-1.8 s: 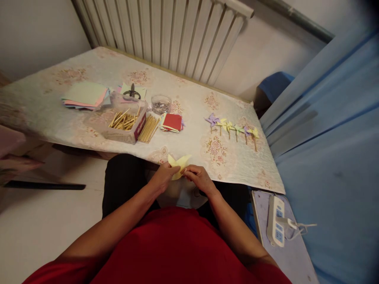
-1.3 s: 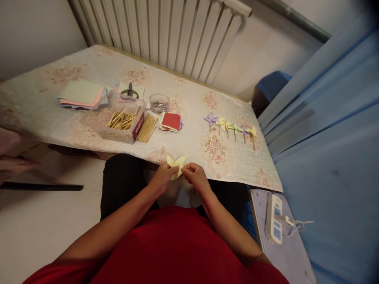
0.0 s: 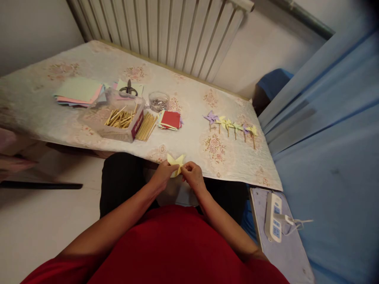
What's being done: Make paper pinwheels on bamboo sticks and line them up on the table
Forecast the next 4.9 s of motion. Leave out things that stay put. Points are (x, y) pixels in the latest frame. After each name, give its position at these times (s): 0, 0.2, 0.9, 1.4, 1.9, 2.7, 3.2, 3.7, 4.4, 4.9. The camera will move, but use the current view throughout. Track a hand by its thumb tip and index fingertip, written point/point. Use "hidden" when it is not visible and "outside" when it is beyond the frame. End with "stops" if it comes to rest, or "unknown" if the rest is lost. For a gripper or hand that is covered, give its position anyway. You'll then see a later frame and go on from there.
yellow paper pinwheel without a stick: (176, 164) (176, 163) (175, 164) (178, 168) (179, 173) (178, 164) stops
left hand: (180, 167)/(180, 164) (180, 167)/(180, 165) (179, 167)/(180, 165) (178, 171)/(180, 169) (179, 176)/(181, 175) (181, 165)/(182, 164) stops
right hand: (181, 168)/(183, 171) (181, 168)/(183, 171) (180, 168)/(182, 171) (188, 161)/(190, 152) (182, 174)/(182, 176) (181, 164)/(182, 166) (180, 165)/(181, 166) (186, 167)/(184, 162) (182, 173)/(182, 172) (182, 169)/(183, 172)

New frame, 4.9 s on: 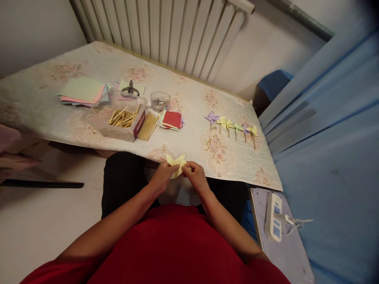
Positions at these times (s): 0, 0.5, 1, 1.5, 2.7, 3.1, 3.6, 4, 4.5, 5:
yellow paper pinwheel without a stick: (177, 165) (178, 164) (177, 165) (178, 165) (175, 150) (181, 136) stops
left hand: (181, 166)/(182, 163) (181, 167)/(182, 164) (181, 167)/(181, 164) (181, 167)/(182, 164) (176, 151)/(177, 149) (182, 136)/(184, 136) stops
right hand: (183, 168)/(184, 171) (185, 168)/(186, 171) (184, 168)/(184, 171) (184, 168)/(184, 171) (197, 154)/(194, 155) (193, 156)/(190, 155) (192, 155)/(189, 154) (194, 133)/(193, 136) (175, 114)/(173, 114) (165, 106)/(160, 104)

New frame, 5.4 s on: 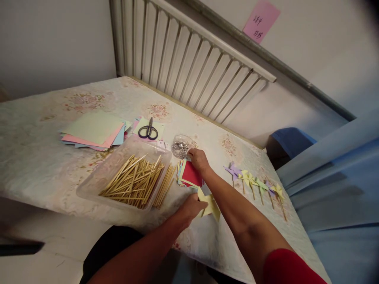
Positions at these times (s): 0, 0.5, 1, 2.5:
right hand: (188, 154)/(187, 157) (191, 155)/(189, 158) (191, 155)/(189, 158) (202, 158)/(202, 155)

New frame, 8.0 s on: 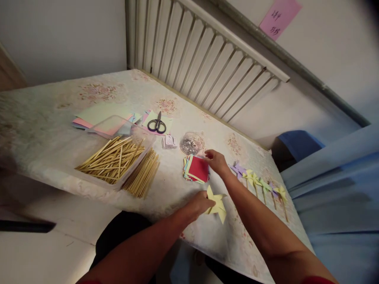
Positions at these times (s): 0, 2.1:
stack of small paper squares with red top sheet: (198, 169) (205, 163)

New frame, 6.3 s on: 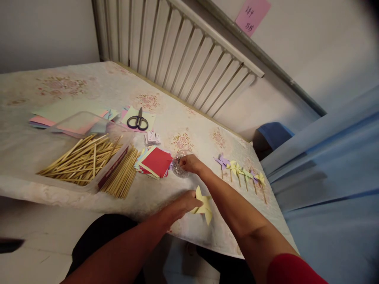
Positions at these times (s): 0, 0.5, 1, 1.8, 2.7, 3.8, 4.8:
yellow paper pinwheel without a stick: (203, 204) (203, 204) (203, 196) (204, 191) (201, 190) stops
small metal pin: hidden hidden (200, 166) (210, 197) hidden hidden hidden
left hand: (202, 206)/(206, 203) (203, 207)/(207, 203) (203, 198)/(207, 195) (207, 193)/(207, 189) (207, 193)/(205, 188) (206, 195)/(206, 191) (206, 194)/(206, 192)
right hand: (184, 168)/(180, 169) (182, 166)/(181, 169) (201, 164)/(203, 164) (212, 200)/(212, 199) (207, 195)/(203, 195) (207, 195)/(203, 197) (208, 197)/(205, 197)

